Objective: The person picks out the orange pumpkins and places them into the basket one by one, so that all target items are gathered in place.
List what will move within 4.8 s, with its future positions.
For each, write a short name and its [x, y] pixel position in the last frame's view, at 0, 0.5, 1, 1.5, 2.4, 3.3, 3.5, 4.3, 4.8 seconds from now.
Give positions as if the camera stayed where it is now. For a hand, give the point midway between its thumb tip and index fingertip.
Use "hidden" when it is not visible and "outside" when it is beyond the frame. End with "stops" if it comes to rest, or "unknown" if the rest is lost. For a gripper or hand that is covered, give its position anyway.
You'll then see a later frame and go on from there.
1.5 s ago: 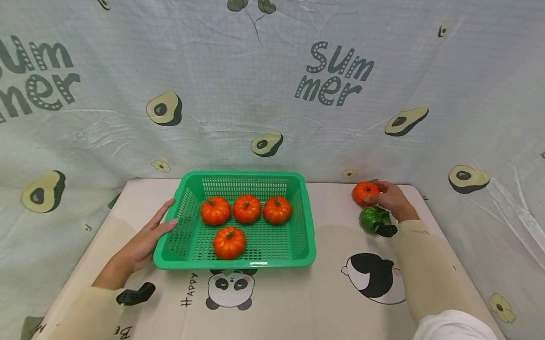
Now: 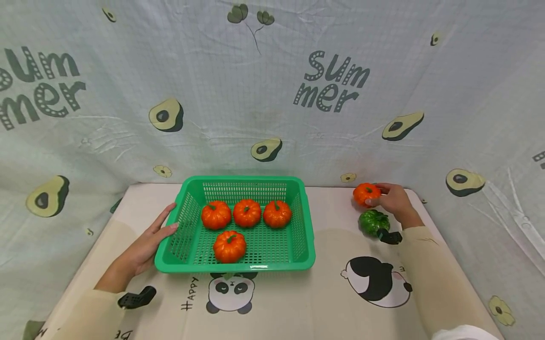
small orange pumpkin: [367, 195] [365, 196] [363, 196] [360, 196] [357, 198] [354, 200] [353, 200] [347, 203] [344, 204]
right hand: [369, 194] [366, 194] [364, 194] [360, 194] [356, 196] [352, 198] [351, 199] [346, 201] [343, 202]

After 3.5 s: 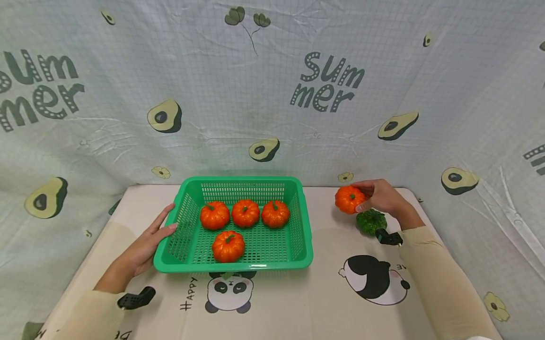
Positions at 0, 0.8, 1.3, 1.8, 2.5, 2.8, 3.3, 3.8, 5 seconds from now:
small orange pumpkin: [350, 199] [344, 202] [341, 203] [337, 205] [333, 208] [332, 209] [328, 210] [324, 213] [309, 218]
right hand: [348, 198] [343, 200] [340, 201] [336, 203] [332, 206] [331, 207] [327, 208] [323, 210] [308, 216]

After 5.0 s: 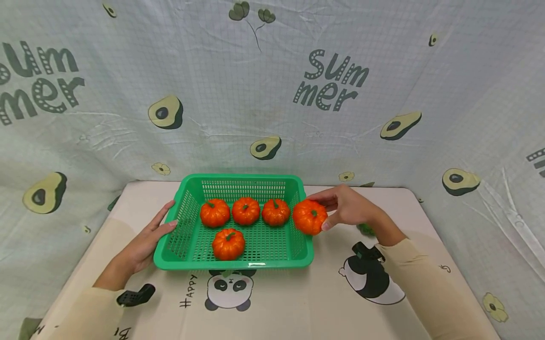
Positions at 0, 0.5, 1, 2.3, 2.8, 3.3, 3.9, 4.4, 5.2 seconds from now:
small orange pumpkin: [310, 217] [302, 222] [295, 226] [281, 230] [275, 232] [272, 235] [267, 235] stops
right hand: [309, 215] [303, 220] [295, 223] [280, 227] [274, 229] [271, 232] [265, 232] stops

